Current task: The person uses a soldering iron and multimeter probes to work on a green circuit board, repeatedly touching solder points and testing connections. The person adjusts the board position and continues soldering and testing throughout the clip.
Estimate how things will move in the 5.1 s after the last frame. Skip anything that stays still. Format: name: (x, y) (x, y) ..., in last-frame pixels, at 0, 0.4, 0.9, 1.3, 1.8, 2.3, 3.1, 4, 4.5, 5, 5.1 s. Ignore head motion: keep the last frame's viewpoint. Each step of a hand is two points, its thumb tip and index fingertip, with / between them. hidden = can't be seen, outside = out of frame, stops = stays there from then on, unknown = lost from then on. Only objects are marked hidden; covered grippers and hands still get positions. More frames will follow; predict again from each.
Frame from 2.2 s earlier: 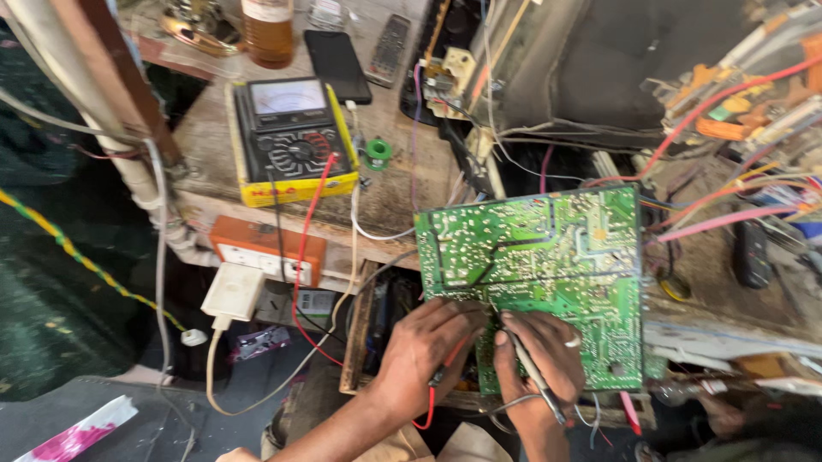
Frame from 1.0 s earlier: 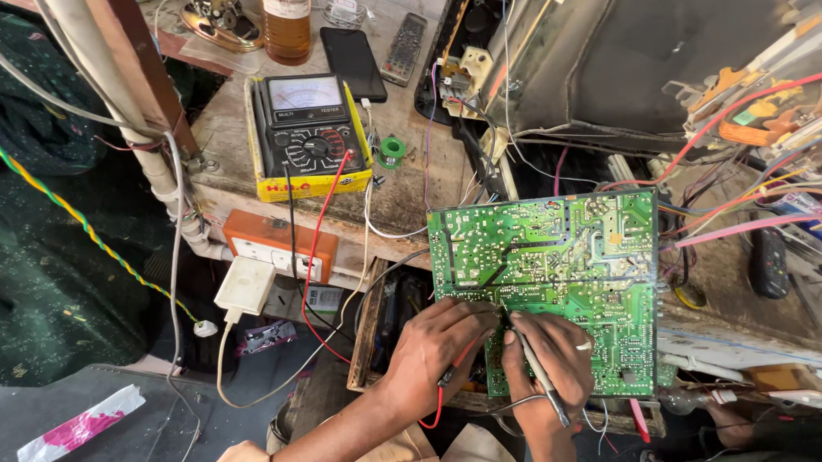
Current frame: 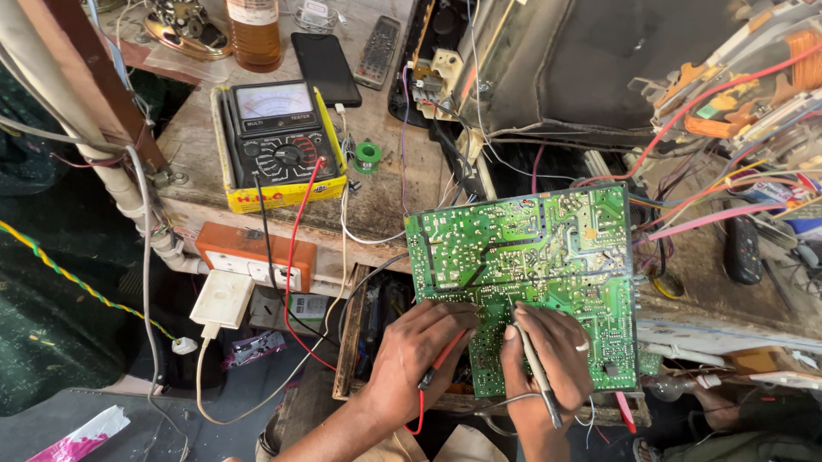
red multimeter probe: (441, 359) (451, 351) (461, 343) (459, 344) (462, 345) (461, 343) (460, 350) (410, 386) stops
left hand: (464, 345)/(474, 322) (467, 342)/(483, 314) (481, 336)/(495, 306) (481, 332)/(492, 311) (479, 334)/(492, 305) (479, 330)/(491, 304) (473, 341)/(490, 305) (432, 369)/(440, 349) stops

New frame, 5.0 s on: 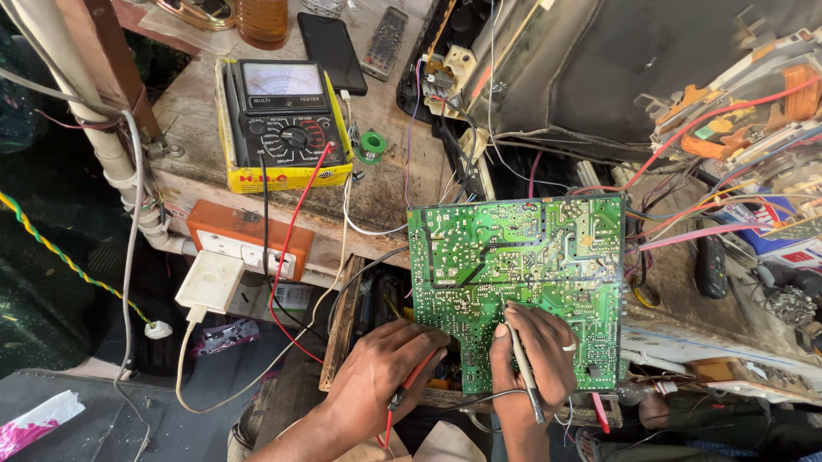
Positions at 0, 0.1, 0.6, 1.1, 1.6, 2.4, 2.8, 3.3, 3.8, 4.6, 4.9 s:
red multimeter probe: (410, 380) (410, 379) (411, 376) (426, 356) (453, 334) (436, 334) (426, 334) (446, 336) (445, 336) (447, 344) (448, 344)
grey multimeter probe with black lead: (525, 370) (526, 369) (526, 368) (510, 376) hidden hidden (494, 354) (512, 366) stops
left hand: (432, 364)/(443, 342) (432, 364)/(444, 343) (434, 361)/(443, 339) (453, 339)/(460, 314) (467, 310)/(465, 294) (441, 320)/(453, 288) (446, 322)/(451, 298) (465, 326)/(471, 304) (460, 334)/(474, 304) stops
right hand: (504, 324)/(510, 309) (504, 324)/(510, 309) (505, 327)/(511, 311) (486, 333)/(490, 319) (376, 358)/(381, 351) (346, 357)/(349, 351) (472, 317)/(473, 302) (490, 324)/(494, 308) stops

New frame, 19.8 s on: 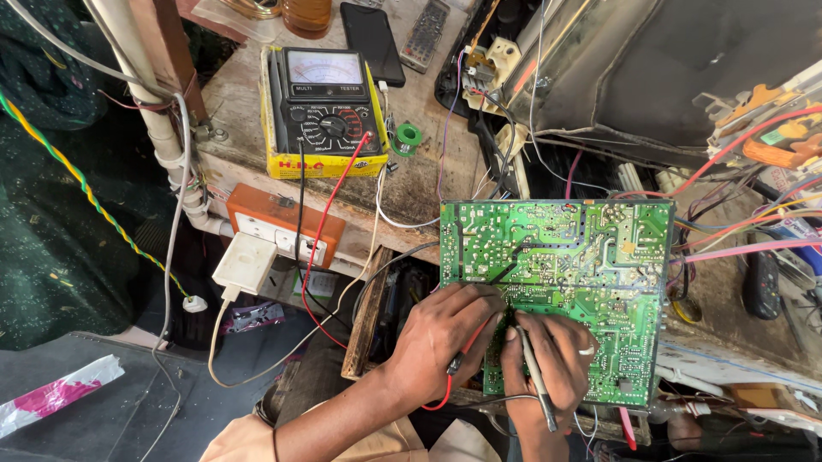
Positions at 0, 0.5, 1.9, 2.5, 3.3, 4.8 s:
red multimeter probe: (469, 345) (470, 346) (453, 337) (416, 373) (419, 381) (412, 386)
grey multimeter probe with black lead: (537, 376) (536, 376) outside (464, 461) stops
red toothbrush: hidden hidden hidden hidden (617, 380) (588, 368)
left hand: (487, 335)/(498, 310) (487, 336)/(500, 308) (476, 321)/(486, 305) (441, 346)/(447, 319) (432, 350)/(440, 328) (418, 361)/(433, 333)
right hand: (515, 331)/(522, 312) (516, 331)/(523, 313) (519, 437)/(524, 414) (618, 403)/(636, 394) (680, 417)/(661, 409) (580, 405)/(582, 401)

